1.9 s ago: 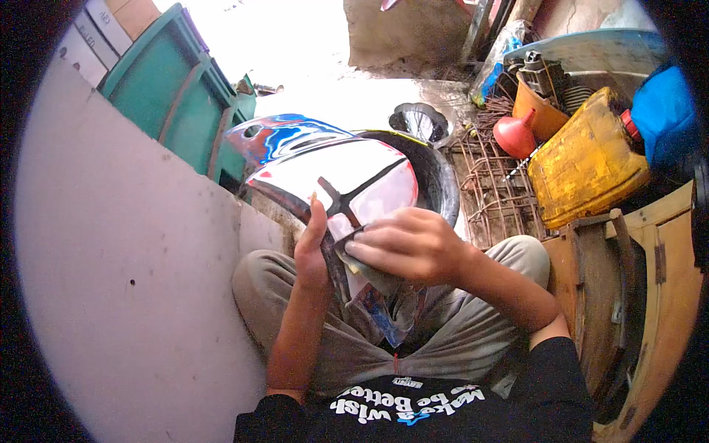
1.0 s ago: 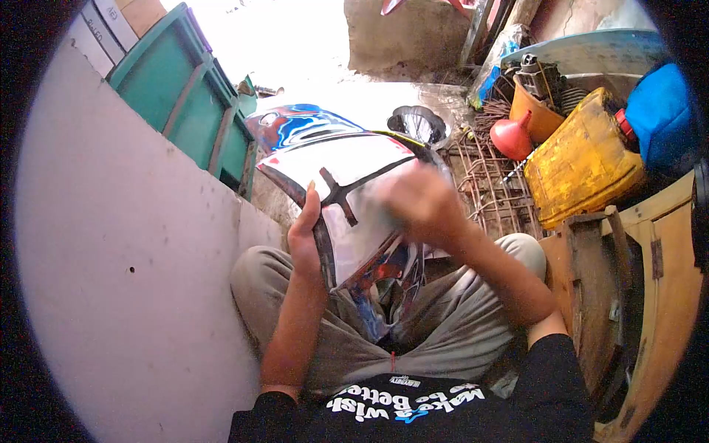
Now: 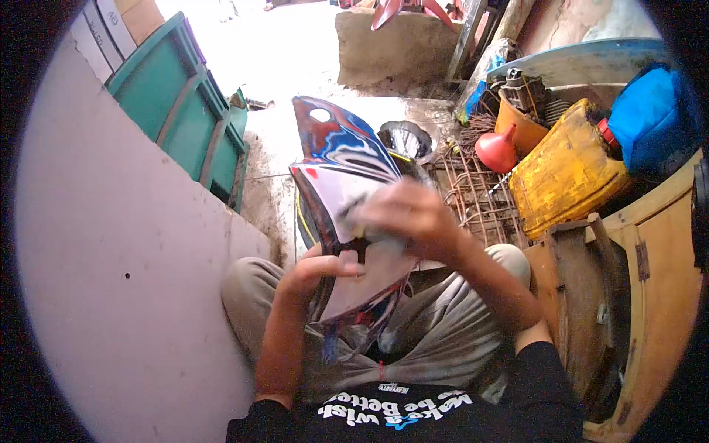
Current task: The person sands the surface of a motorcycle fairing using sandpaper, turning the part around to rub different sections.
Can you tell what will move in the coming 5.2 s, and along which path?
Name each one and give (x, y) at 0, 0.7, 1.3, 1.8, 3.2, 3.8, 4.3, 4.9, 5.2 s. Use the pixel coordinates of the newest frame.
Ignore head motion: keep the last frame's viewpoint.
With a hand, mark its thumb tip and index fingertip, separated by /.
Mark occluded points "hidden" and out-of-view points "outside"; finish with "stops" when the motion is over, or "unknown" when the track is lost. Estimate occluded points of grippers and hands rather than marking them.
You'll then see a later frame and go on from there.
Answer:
white, blue and red motorcycle fairing: (349, 221) (378, 240) (347, 220) (336, 219) (330, 211) stops
folded gray sandpaper: (366, 221) (370, 202) (372, 219) (379, 185) (387, 183) (373, 203) (399, 167) (396, 176) (377, 201)
left hand: (351, 266)/(363, 240) (374, 280)/(381, 260) (335, 245)/(346, 226) (300, 200)/(320, 189) (293, 200)/(314, 181) (296, 200)/(317, 181) (293, 200)/(315, 183) stops
right hand: (376, 222)/(360, 212) (374, 201)/(360, 179) (373, 218)/(357, 203) (377, 193)/(369, 179) (387, 186)/(382, 174) (381, 207)/(370, 194) (398, 175)/(391, 161) (384, 200)/(375, 187) (380, 204)/(371, 193)

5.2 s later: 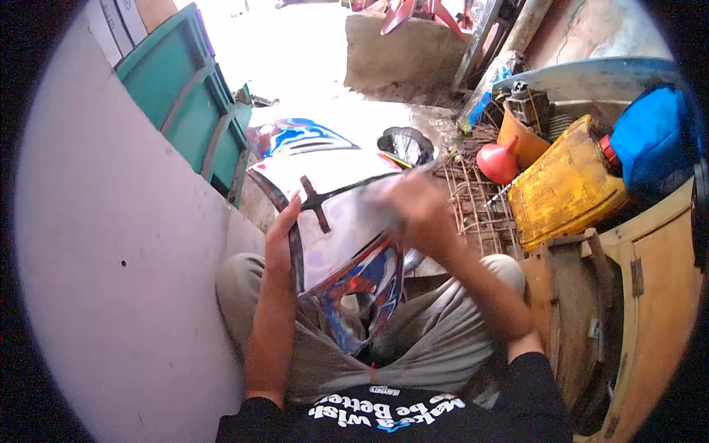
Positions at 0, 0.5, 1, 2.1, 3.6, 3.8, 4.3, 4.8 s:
folded gray sandpaper: (379, 205) (395, 182) (395, 181) (383, 191) (382, 207) (349, 264) (399, 180) (391, 191)
left hand: (293, 194)/(316, 179) (288, 196)/(310, 179) (290, 192)/(311, 177) (289, 195)/(321, 180) (279, 194)/(309, 177) (273, 189)/(305, 171) (251, 204)/(290, 184) (349, 260)/(338, 221)
right hand: (381, 208)/(374, 197) (392, 193)/(386, 179) (392, 186)/(384, 172) (381, 204)/(377, 191) (379, 216)/(372, 199) (364, 235)/(356, 226) (384, 177)/(381, 170) (378, 186)/(377, 183)

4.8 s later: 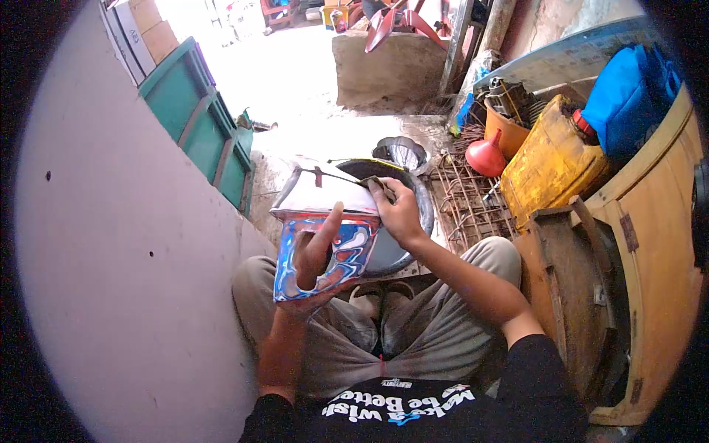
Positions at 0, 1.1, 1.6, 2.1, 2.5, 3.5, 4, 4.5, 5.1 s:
white, blue and red motorcycle fairing: (332, 213) (321, 212) (319, 209) (320, 206) (316, 207) stops
folded gray sandpaper: (383, 188) (383, 157) (336, 214) (342, 194) (343, 192) (324, 234) (324, 251) (322, 268) (325, 244)
left hand: (349, 242)/(338, 213) (261, 204)/(287, 191) (262, 198)/(306, 185) (269, 196)/(307, 182) (267, 199)/(306, 186) (252, 205)/(302, 178) (252, 201)/(299, 175) (257, 199)/(299, 180) (261, 196)/(302, 179)
right hand: (372, 185)/(371, 183) (378, 164)/(379, 159) (351, 226)/(340, 218) (356, 208)/(346, 200) (354, 210)/(344, 200) (345, 247)/(324, 241) (349, 239)/(331, 234) (342, 285)/(325, 279) (352, 225)/(334, 218)

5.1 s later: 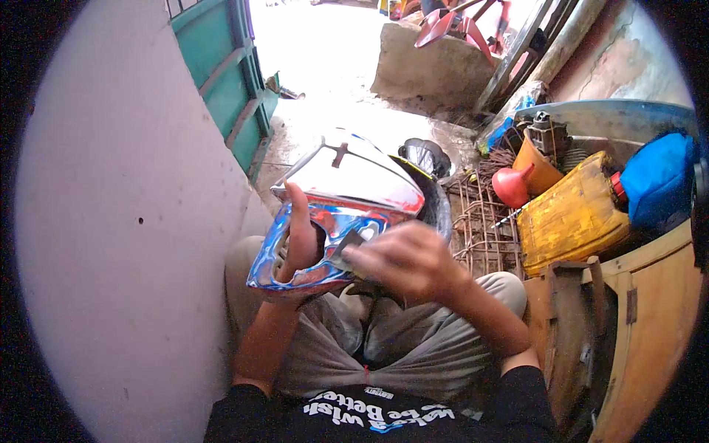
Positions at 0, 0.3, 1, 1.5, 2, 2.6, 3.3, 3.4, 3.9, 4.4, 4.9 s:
white, blue and red motorcycle fairing: (343, 203) (339, 203) (346, 205) (350, 206) (354, 220) (348, 210) (353, 211) (353, 219) (329, 227) (334, 226) (338, 237)
folded gray sandpaper: (348, 249) (379, 205) (344, 252) (359, 223) (369, 221) (361, 236) (402, 226) (360, 279) (358, 214) (369, 214) (355, 235)
left hand: (286, 177)/(335, 167) (280, 181)/(329, 171) (301, 176)/(348, 171) (325, 193)/(346, 189) (334, 189)/(368, 197) (307, 180)/(344, 175) (307, 176)/(359, 178) (300, 181)/(355, 179) (280, 195)/(325, 189) (266, 199)/(306, 185) (290, 201)/(326, 190)
right hand: (382, 235)/(367, 224) (388, 219)/(382, 206) (370, 265)/(353, 257) (372, 242)/(365, 227) (382, 238)/(371, 225) (380, 258)/(361, 245) (395, 237)/(386, 222) (376, 287)/(362, 282) (367, 224)/(350, 212) (365, 219)/(354, 207) (357, 247)/(347, 231)

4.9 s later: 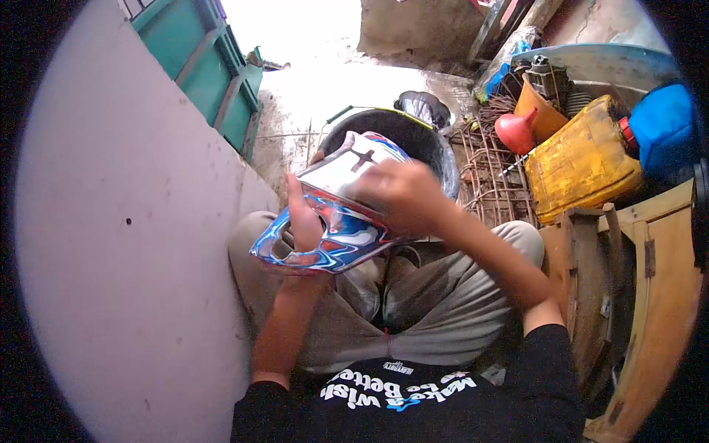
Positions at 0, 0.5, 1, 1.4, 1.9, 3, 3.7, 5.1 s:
white, blue and red motorcycle fairing: (341, 199) (341, 191) (357, 180) (355, 179) (352, 171) (358, 180) stops
folded gray sandpaper: (359, 195) (364, 205) (390, 183) (359, 218) (391, 146) (351, 217) (374, 174) (349, 222)
left hand: (285, 169)/(322, 152) (258, 175)/(316, 154) (291, 147)/(354, 136) (263, 165)/(328, 148) (271, 156)/(322, 136) (294, 159)/(311, 139) (296, 160)/(311, 141) (298, 160)/(318, 142)
right hand: (362, 207)/(349, 191) (380, 215)/(356, 205) (393, 191)/(382, 178) (379, 232)/(359, 225) (396, 150)/(381, 132) (372, 235)/(352, 231) (382, 188)/(370, 175) (367, 230)/(354, 223)

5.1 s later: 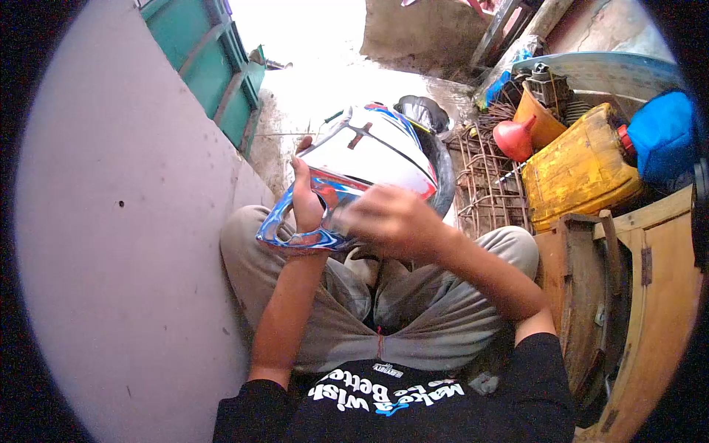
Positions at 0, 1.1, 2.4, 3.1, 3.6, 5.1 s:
folded gray sandpaper: (341, 219) (379, 168) (347, 209) (352, 177) (352, 228) hidden
right hand: (359, 228)/(346, 220) (385, 176)/(378, 164) (364, 221)/(352, 215) (372, 198)/(359, 174) (366, 242)/(355, 218) (357, 283)/(335, 273)

